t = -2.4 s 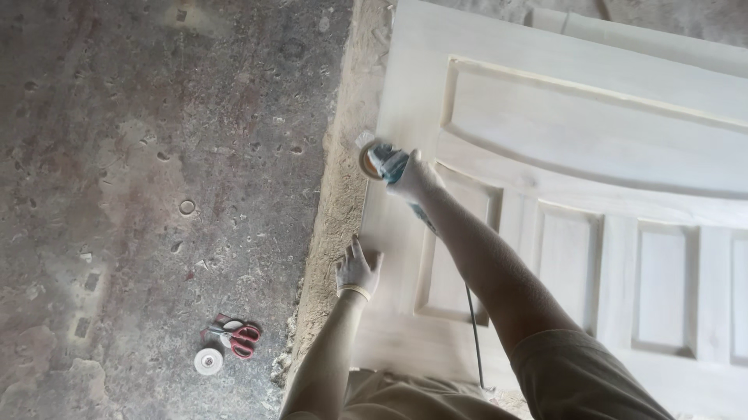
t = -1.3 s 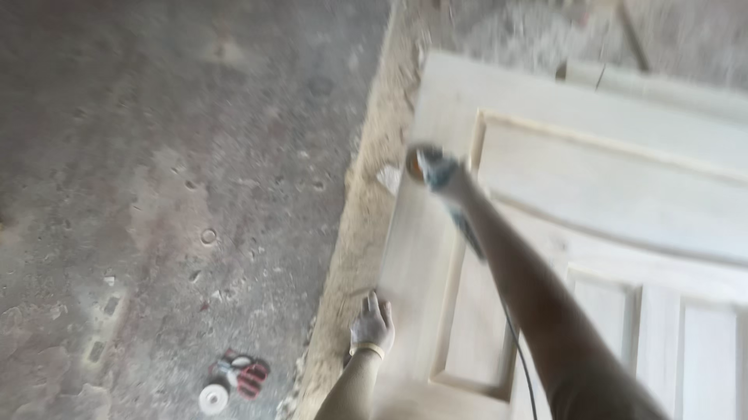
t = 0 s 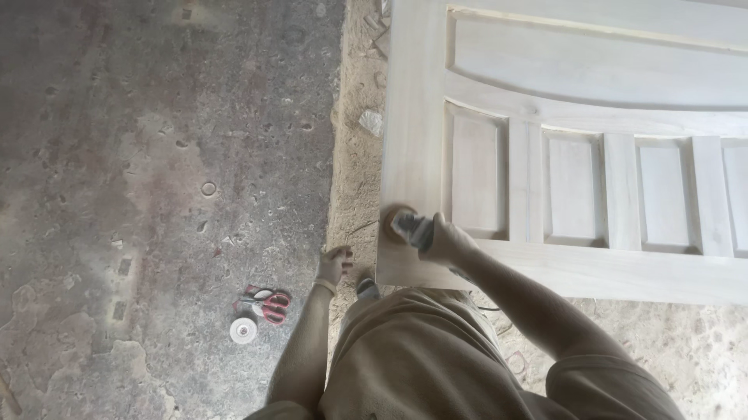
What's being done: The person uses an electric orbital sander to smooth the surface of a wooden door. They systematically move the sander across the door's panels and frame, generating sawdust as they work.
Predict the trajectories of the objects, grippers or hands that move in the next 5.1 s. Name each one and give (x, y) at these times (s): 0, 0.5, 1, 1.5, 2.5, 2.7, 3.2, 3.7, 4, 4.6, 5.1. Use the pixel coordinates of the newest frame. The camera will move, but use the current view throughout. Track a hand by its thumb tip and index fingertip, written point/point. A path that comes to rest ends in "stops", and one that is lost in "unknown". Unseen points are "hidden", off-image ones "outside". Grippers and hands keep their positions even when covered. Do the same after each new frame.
teal corded electric sander with orange disc: (418, 232) (420, 190) (439, 114) (427, 218) (447, 99) (450, 67) (440, 26) (430, 119) (442, 197) (436, 253) (446, 131)
left hand: (344, 249)/(353, 248) (377, 236)/(378, 235) (371, 237)/(369, 241) (334, 222)/(334, 222) (383, 199)/(361, 202) (382, 206)/(359, 209) (382, 215)/(363, 221) (375, 200)/(371, 208) (364, 204)/(372, 209) (358, 214)/(373, 222) (391, 223)/(370, 223)
right hand: (424, 250)/(436, 226) (419, 212)/(435, 177) (426, 124)/(453, 106) (434, 235)/(445, 215) (440, 114)/(462, 93) (445, 79)/(466, 58) (432, 37)/(458, 16) (433, 137)/(446, 114) (438, 217)/(459, 194) (438, 272)/(450, 244) (445, 150)/(462, 124)

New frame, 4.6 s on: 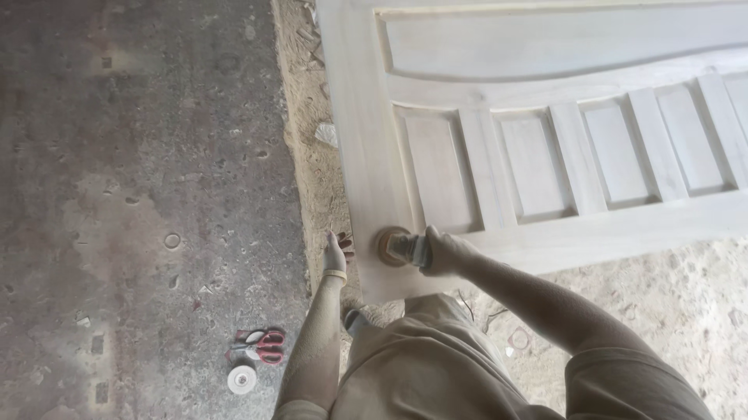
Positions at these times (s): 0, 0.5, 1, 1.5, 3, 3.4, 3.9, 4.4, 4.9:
teal corded electric sander with orange disc: (417, 250) (396, 120) (377, 41) (389, 166) (376, 15) (376, 101) (392, 236) (396, 235) (371, 115)
left hand: (327, 227)/(346, 230) (364, 228)/(342, 233) (360, 232)/(345, 233) (333, 234)/(347, 236) (382, 223)/(360, 221) (363, 234)/(358, 226) (303, 280)/(319, 285) (296, 267)/(323, 270) (373, 215)/(352, 208)
right hand: (424, 270)/(429, 237) (400, 140)/(411, 108) (372, 59)/(388, 32) (395, 181)/(403, 151) (375, 36)/(373, 15) (369, 119)/(374, 86) (398, 255)/(408, 223) (403, 254)/(411, 225) (368, 129)/(383, 103)

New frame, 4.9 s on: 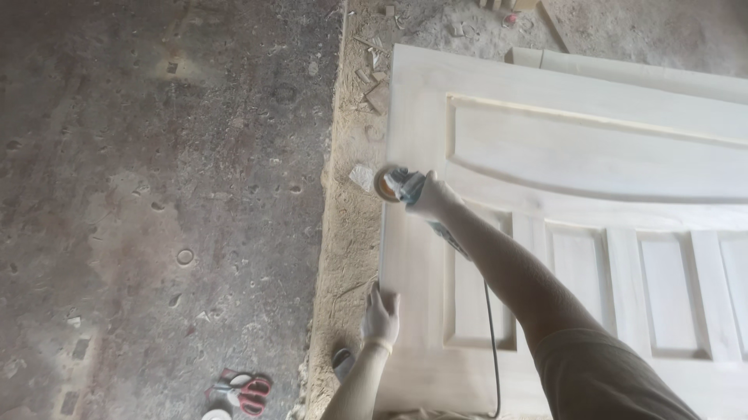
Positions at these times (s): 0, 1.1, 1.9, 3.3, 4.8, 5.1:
teal corded electric sander with orange disc: (415, 192) (427, 192) (464, 334) (457, 55) (439, 314) (444, 225)
left hand: (396, 293)/(375, 278) (375, 288)/(374, 290) (369, 282)/(372, 284) (397, 284)/(373, 291) (345, 353)/(344, 352) (385, 289)/(374, 278)
right hand: (409, 207)/(429, 183) (405, 214)/(413, 189) (466, 358)/(480, 326) (445, 70)/(468, 48) (443, 337)/(455, 300) (440, 247)/(461, 216)

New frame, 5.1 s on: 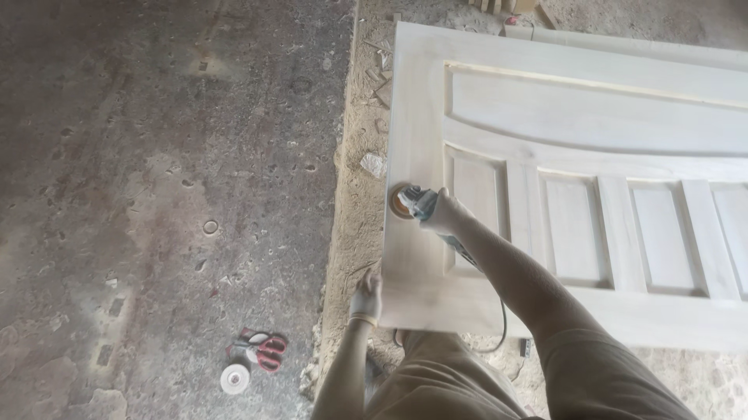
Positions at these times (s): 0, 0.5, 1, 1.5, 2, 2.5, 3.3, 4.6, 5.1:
teal corded electric sander with orange disc: (427, 209) (425, 112) (415, 105) (423, 217) (433, 286) (432, 155) (433, 92) (548, 332) outside
left hand: (377, 270)/(369, 264) (405, 253)/(380, 246) (396, 244)/(380, 237) (343, 264)/(345, 271) (341, 257)/(350, 271) (392, 221)/(375, 221) (390, 210)/(380, 214) (457, 269)/(456, 239) (523, 281)/(507, 244)
right hand: (423, 227)/(442, 202) (416, 117)/(412, 104) (406, 118)/(404, 97) (421, 237)/(434, 209) (437, 308)/(449, 282) (430, 169)/(447, 150) (427, 106)/(442, 85) (526, 339)/(556, 336) outside

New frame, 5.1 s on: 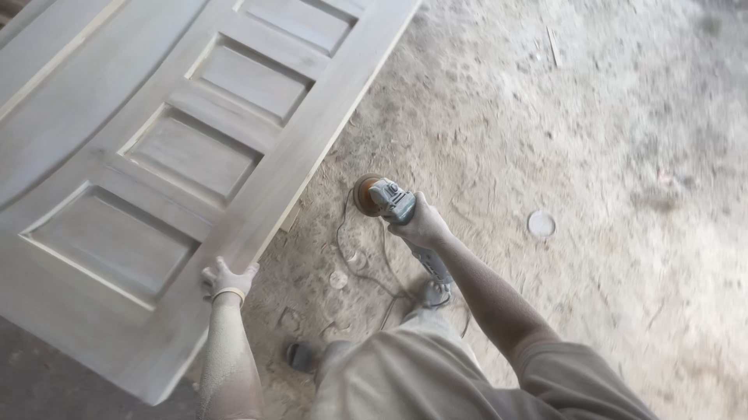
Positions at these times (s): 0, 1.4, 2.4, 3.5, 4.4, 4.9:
teal corded electric sander with orange disc: (403, 211) (439, 79) outside outside outside outside
left hand: (255, 267)/(215, 262) (349, 171)/(314, 187) (366, 182)/(326, 210) (387, 56)/(345, 90) (406, 56)/(367, 85) (393, 37)/(354, 71)
right hand: (391, 228)/(411, 205) (437, 100)/(445, 74) outside outside outside outside

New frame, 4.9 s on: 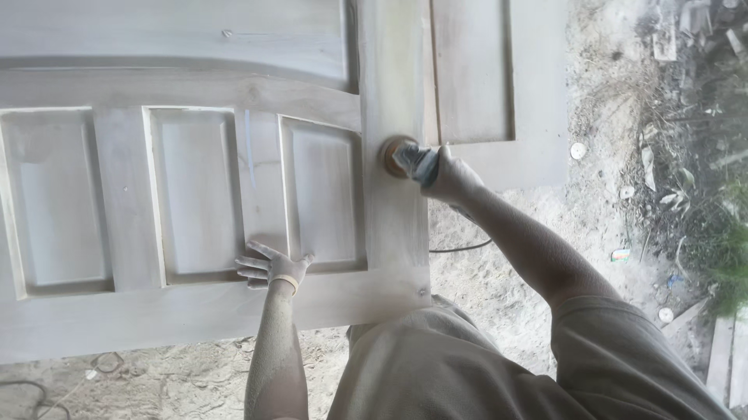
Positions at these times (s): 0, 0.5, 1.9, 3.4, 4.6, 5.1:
teal corded electric sander with orange disc: (427, 167) (431, 287) (390, 52) (390, 203) (342, 127) (351, 252)
left hand: (313, 257)/(248, 247) (309, 257)/(250, 241) (300, 267)/(237, 245) (312, 237)/(261, 213) (293, 223)/(248, 204) (281, 204)/(244, 196)
right hand: (426, 187)/(441, 159) (434, 303)/(438, 266) (373, 62)/(406, 33) (393, 222)/(404, 194) (337, 148)/(354, 116) (353, 266)/(360, 244)

